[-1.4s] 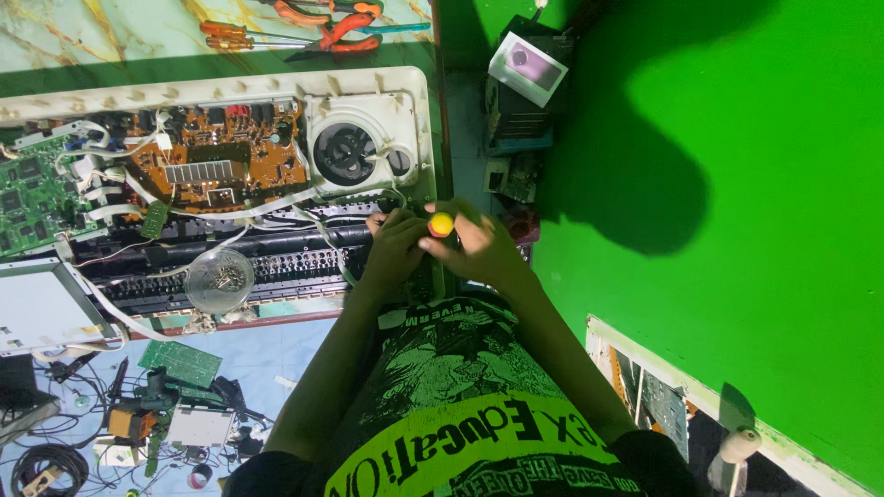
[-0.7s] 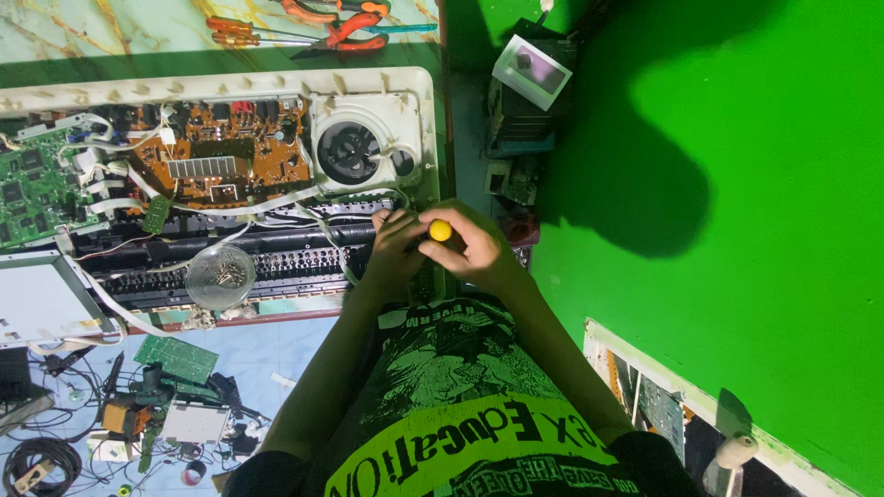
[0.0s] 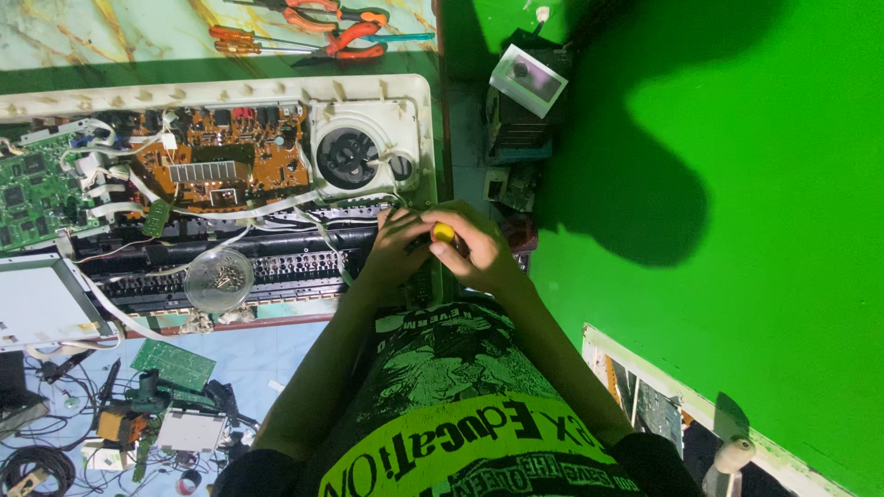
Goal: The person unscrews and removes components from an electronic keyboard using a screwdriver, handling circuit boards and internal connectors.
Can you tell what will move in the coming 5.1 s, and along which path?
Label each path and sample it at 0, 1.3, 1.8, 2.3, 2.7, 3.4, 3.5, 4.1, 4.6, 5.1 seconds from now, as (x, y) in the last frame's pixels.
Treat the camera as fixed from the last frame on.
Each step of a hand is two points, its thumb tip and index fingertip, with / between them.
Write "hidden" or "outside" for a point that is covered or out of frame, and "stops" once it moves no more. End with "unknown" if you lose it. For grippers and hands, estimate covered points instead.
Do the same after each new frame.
red screwdriver with yellow cap: (441, 235) (435, 231) (435, 234) (435, 233) (431, 238) (433, 239) (431, 243) (428, 244) stops
left hand: (435, 247)/(438, 224) (433, 244)/(433, 220) (431, 248)/(434, 225) (433, 243)/(431, 222) (429, 251)/(426, 225) (427, 251)/(421, 225) (429, 258)/(422, 231) (426, 252)/(430, 223) (433, 254)/(431, 230) (425, 253)/(421, 229)
right hand: (434, 246)/(429, 217) (429, 248)/(432, 228) (434, 245)/(425, 223) (437, 242)/(424, 223) (423, 252)/(421, 228) (431, 253)/(422, 231) (425, 257)/(419, 235) (429, 249)/(415, 238) (434, 256)/(411, 235) (418, 260)/(414, 235)

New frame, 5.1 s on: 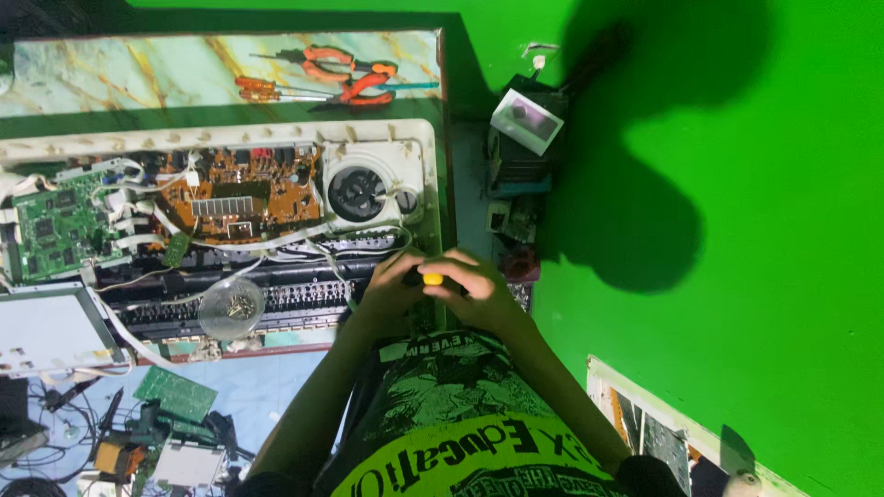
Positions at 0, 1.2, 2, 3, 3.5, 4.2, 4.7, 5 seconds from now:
red screwdriver with yellow cap: (431, 279) (438, 272) (434, 273) (444, 273) (437, 278) (440, 272) (445, 267) (438, 269)
right hand: (427, 293)/(423, 269) (442, 274)/(431, 257) (437, 278)/(420, 260) (449, 277)/(432, 261) (436, 289)/(427, 272) (438, 285)/(432, 262) (433, 281)/(453, 261) (440, 282)/(428, 262)

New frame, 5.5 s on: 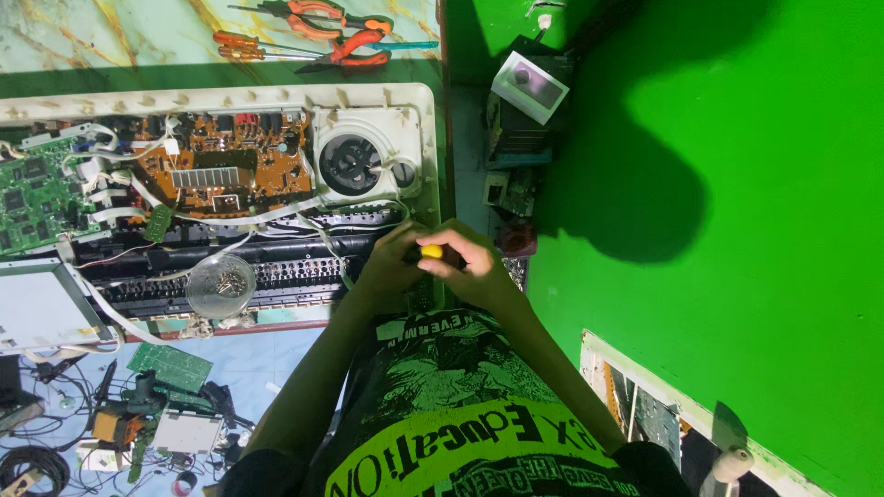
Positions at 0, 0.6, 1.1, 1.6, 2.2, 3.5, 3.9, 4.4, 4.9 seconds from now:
red screwdriver with yellow cap: (430, 251) (434, 248) (436, 243) (437, 248) (446, 239) (386, 277) (390, 306) hidden hidden
left hand: (431, 263)/(431, 238) (433, 259)/(432, 237) (432, 258)/(433, 234) (426, 262)/(432, 237) (435, 251)/(435, 227) (377, 300)/(371, 274) (370, 315)/(363, 290) (325, 331)/(307, 311) (264, 318)/(245, 308)
right hand: (423, 268)/(423, 242) (435, 258)/(428, 235) (432, 260)/(438, 234) (424, 262)/(447, 239) (433, 244)/(434, 224) (396, 292)/(382, 268) (386, 320)/(373, 285) (357, 307)/(337, 277) (289, 285)/(266, 262)

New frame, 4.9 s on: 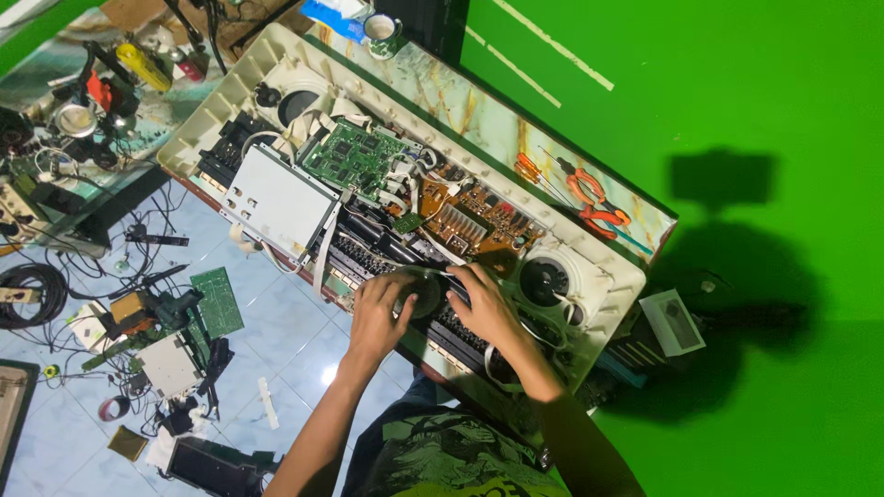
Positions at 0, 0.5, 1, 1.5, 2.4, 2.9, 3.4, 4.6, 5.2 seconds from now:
left hand: (413, 299)/(409, 283) (408, 263)/(405, 249) (404, 250)/(402, 235) (408, 253)/(409, 234) (410, 247)/(413, 229) (409, 250)/(413, 229) (410, 242)/(409, 225) (514, 314)/(520, 307) (503, 329)/(505, 321)
right hand: (450, 293)/(450, 268) (431, 253)/(431, 236) (429, 240)/(428, 231) (428, 245)/(427, 239) (428, 251)/(429, 250) (422, 253)/(424, 246) (424, 247)/(425, 242) (513, 318)/(511, 315) (516, 333)/(524, 317)

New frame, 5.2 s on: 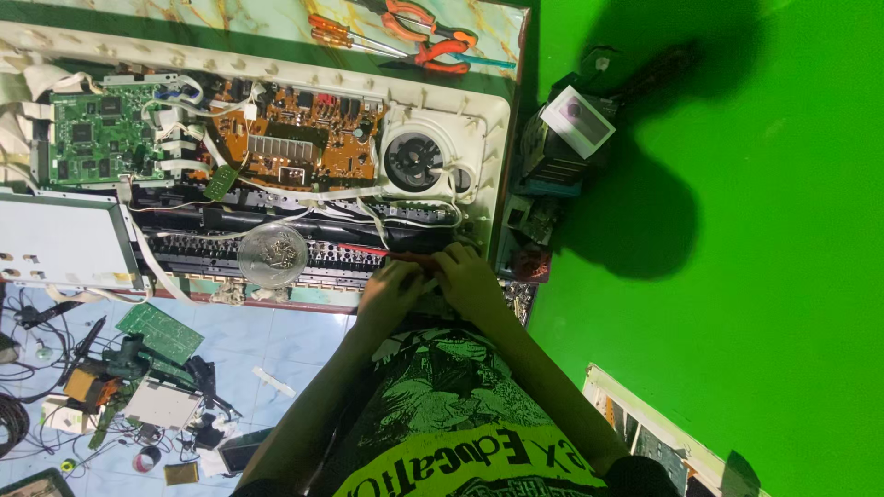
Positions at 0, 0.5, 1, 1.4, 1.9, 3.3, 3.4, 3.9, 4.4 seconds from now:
red screwdriver with yellow cap: (406, 257) (405, 259) (413, 264) (426, 272) (459, 284) (494, 265) stops
left hand: (423, 278)/(421, 269) (418, 283)/(416, 272) (425, 287)/(421, 277) (425, 286)/(427, 271) (438, 279)/(441, 264) (455, 279)/(457, 275) (455, 278)/(457, 276) (462, 280)/(458, 276) (464, 277)/(457, 273)
right hand: (437, 274)/(436, 255) (430, 275)/(430, 254) (439, 274)/(442, 261) (438, 287)/(432, 261) (444, 306)/(444, 274) (482, 277)/(481, 255) stops

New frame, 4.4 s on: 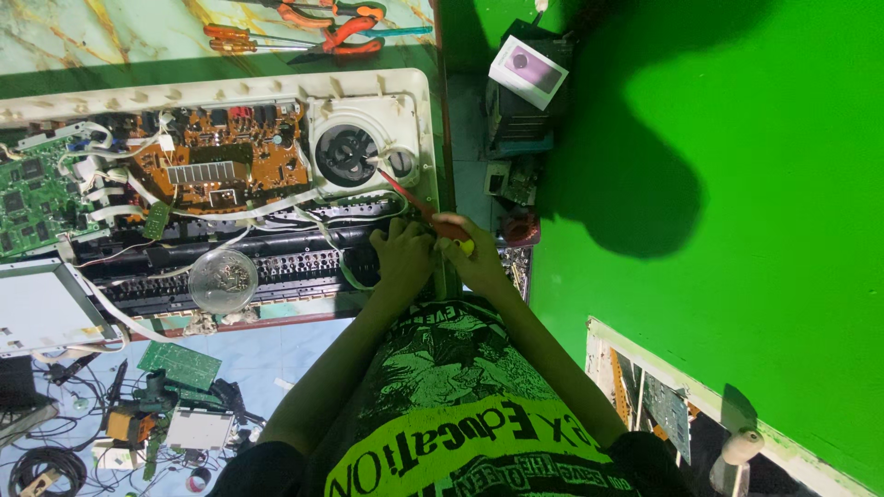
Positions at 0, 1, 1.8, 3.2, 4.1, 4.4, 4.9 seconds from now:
red screwdriver with yellow cap: (437, 222) (434, 227) (441, 244) (456, 227) (453, 229) (452, 230) (450, 241)
left hand: (436, 245)/(429, 242) (438, 249)/(429, 243) (425, 235)/(419, 227) (436, 245)/(441, 224) (434, 248)/(437, 231) (435, 250)/(439, 229) (434, 256)/(444, 228)
right hand: (441, 242)/(437, 219) (439, 249)/(433, 224) (432, 252)/(434, 233) (439, 229)/(455, 211) (433, 231)/(449, 225) (436, 235)/(452, 229) (428, 248)/(449, 238)

